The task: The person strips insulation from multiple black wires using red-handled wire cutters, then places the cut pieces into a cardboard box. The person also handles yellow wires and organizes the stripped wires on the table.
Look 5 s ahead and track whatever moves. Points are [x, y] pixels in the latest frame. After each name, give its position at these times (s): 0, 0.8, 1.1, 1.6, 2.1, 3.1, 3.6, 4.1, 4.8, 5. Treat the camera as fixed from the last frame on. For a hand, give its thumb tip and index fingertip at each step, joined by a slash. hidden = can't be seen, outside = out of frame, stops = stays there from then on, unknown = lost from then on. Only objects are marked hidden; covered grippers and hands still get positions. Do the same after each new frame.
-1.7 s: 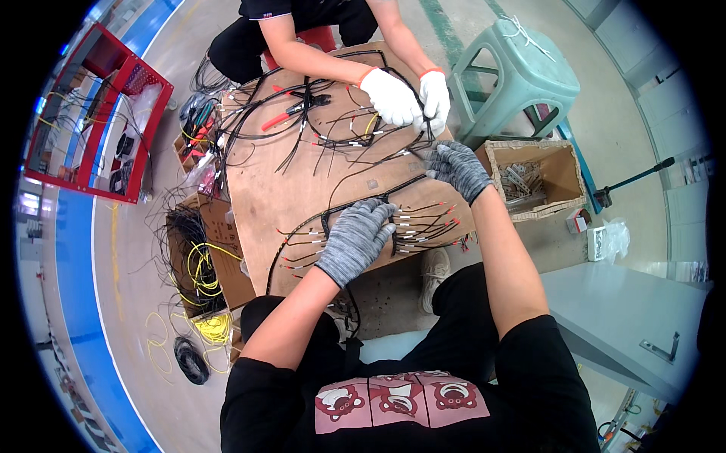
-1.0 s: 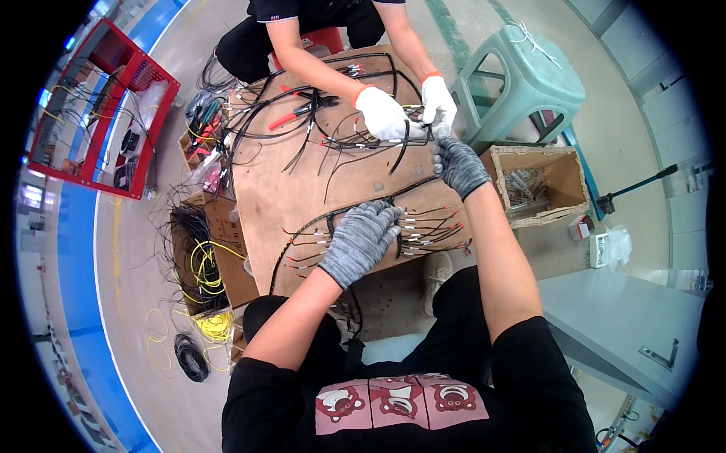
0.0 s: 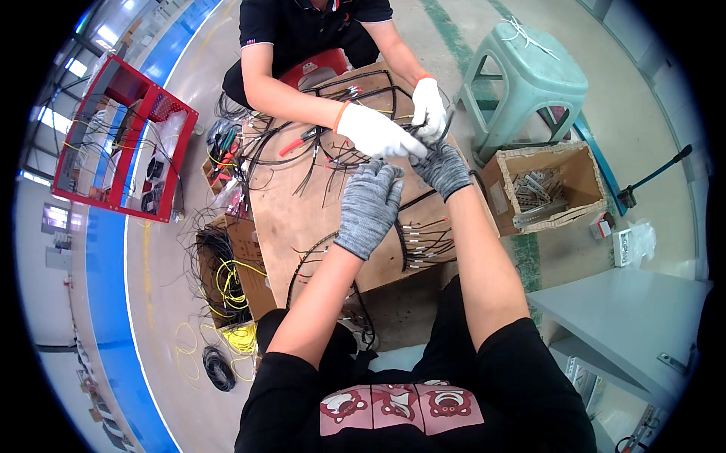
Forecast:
left hand: [399, 184]/[397, 174] [382, 237]/[385, 229] [350, 225]/[352, 217] [336, 224]/[337, 216] [290, 252]/[292, 245] [266, 292]/[264, 286] [300, 327]/[297, 322] [322, 344]/[322, 335] [320, 354]/[320, 348] [324, 348]/[322, 343]
right hand: [433, 138]/[423, 135] [428, 138]/[425, 144] [439, 140]/[431, 146] [423, 142]/[422, 149] [415, 164]/[413, 162] [518, 220]/[510, 215] [449, 160]/[439, 160] [470, 135]/[455, 138] [472, 135]/[458, 135] [468, 132]/[455, 132]

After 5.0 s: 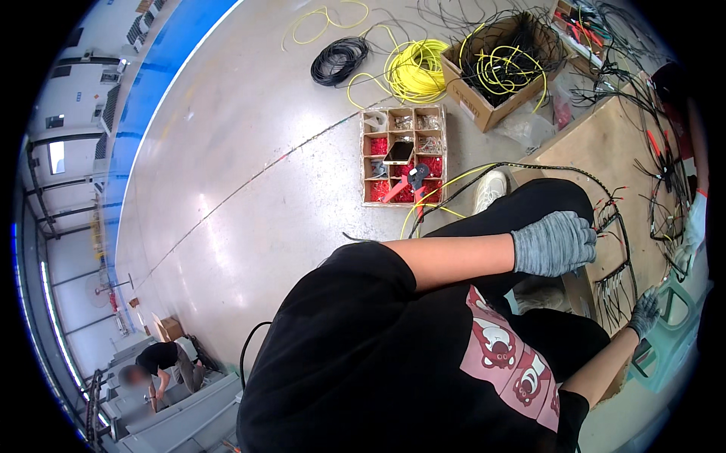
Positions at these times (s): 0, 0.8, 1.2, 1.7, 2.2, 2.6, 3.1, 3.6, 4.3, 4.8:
left hand: [581, 263]/[580, 256] [373, 175]/[371, 174] [377, 176]/[375, 175] [372, 180]/[373, 180] [365, 186]/[364, 186] [355, 165]/[356, 164] [425, 98]/[427, 91] [574, 195]/[582, 196] [627, 128]/[630, 126] [654, 126]/[661, 124]
right hand: [661, 307]/[659, 292] [654, 337]/[653, 324] [649, 349]/[648, 336] [655, 332]/[652, 320] [655, 331]/[652, 319] [649, 353]/[648, 338] [647, 318]/[645, 310] [646, 287]/[645, 284] [653, 266]/[651, 269] [664, 255]/[666, 258]

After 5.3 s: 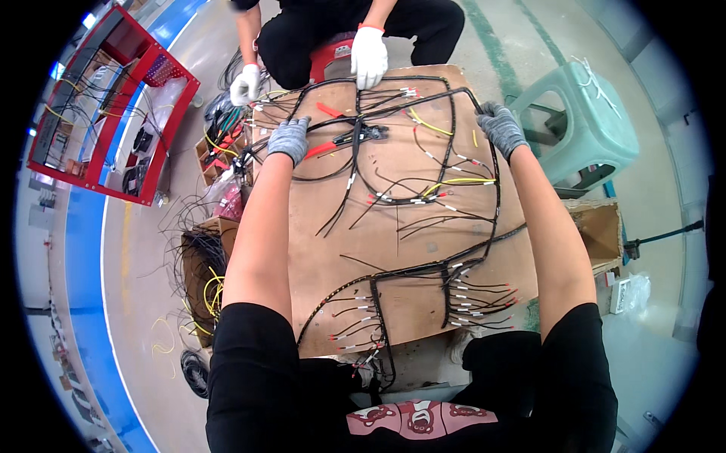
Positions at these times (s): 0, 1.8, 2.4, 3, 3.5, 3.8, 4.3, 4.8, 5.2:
black wire harness with yellow branch and bare ends: [358, 118] hidden hidden hidden hidden hidden outside outside outside
left hand: [305, 139]/[307, 123] [42, 243]/[38, 219] unknown

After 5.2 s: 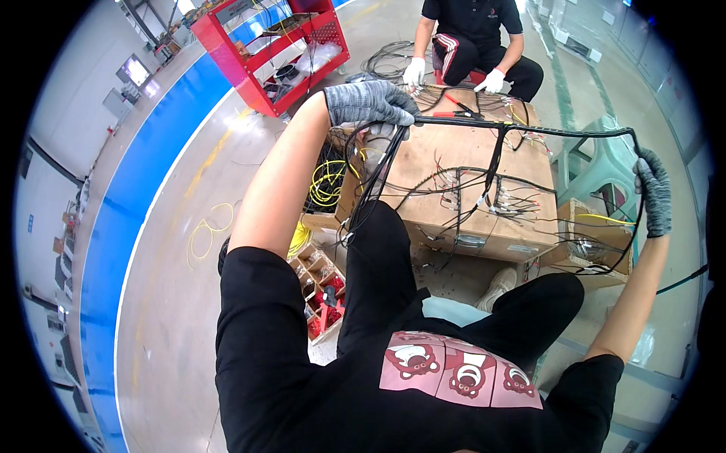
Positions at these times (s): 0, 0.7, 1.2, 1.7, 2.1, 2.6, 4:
black wire harness with red terminals: [499, 177] [499, 177] [499, 177] [499, 177] [499, 172] [486, 166] [520, 168]
black wire harness with yellow branch and bare ends: [503, 127] [483, 204] [470, 234] [460, 238] stops
left hand: [411, 120]/[408, 123] [415, 189]/[409, 191] [423, 213]/[414, 222] [410, 198]/[407, 192] [404, 189]/[406, 180] [386, 167]/[387, 160] [435, 173]/[431, 166]
right hand: [641, 161]/[637, 151] [598, 230]/[594, 224] [559, 256]/[557, 251] [556, 217]/[556, 211] [559, 205]/[561, 202] [555, 196]/[555, 194] [580, 201]/[579, 197]

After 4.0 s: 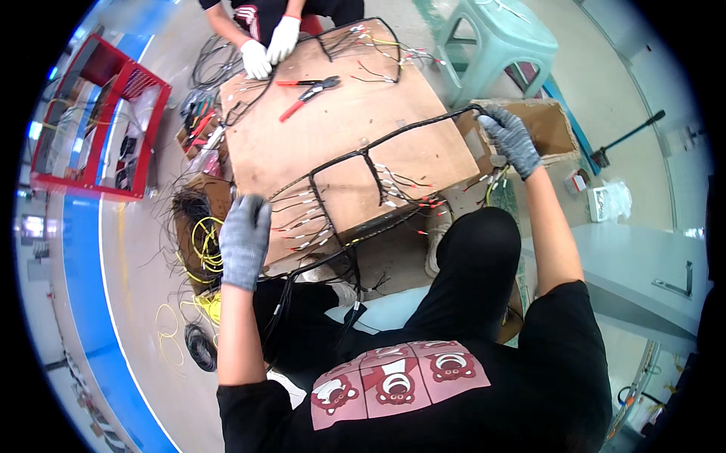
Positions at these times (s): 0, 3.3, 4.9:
black wire harness with red terminals: [364, 151] [115, 331] [148, 313]
left hand: [274, 210]/[266, 204] [95, 379]/[92, 382] unknown
right hand: [479, 118]/[475, 111] [121, 201]/[120, 190] [236, 314]/[200, 276]

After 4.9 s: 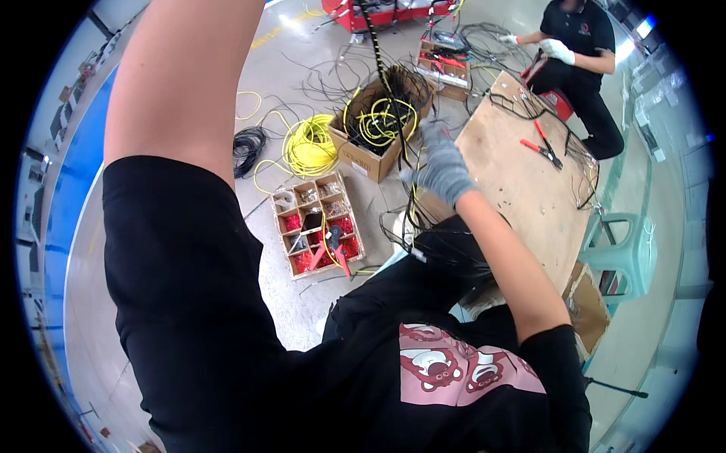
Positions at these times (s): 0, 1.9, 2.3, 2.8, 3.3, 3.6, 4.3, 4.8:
black wire harness with red terminals: [386, 79] [54, 195] [110, 293] [121, 265] [186, 273] [190, 260] hidden hidden
black wire harness with yellow branch and bare ends: [465, 258] [465, 258] [465, 258] [465, 258] [465, 258] [465, 258] [520, 263] [495, 253]

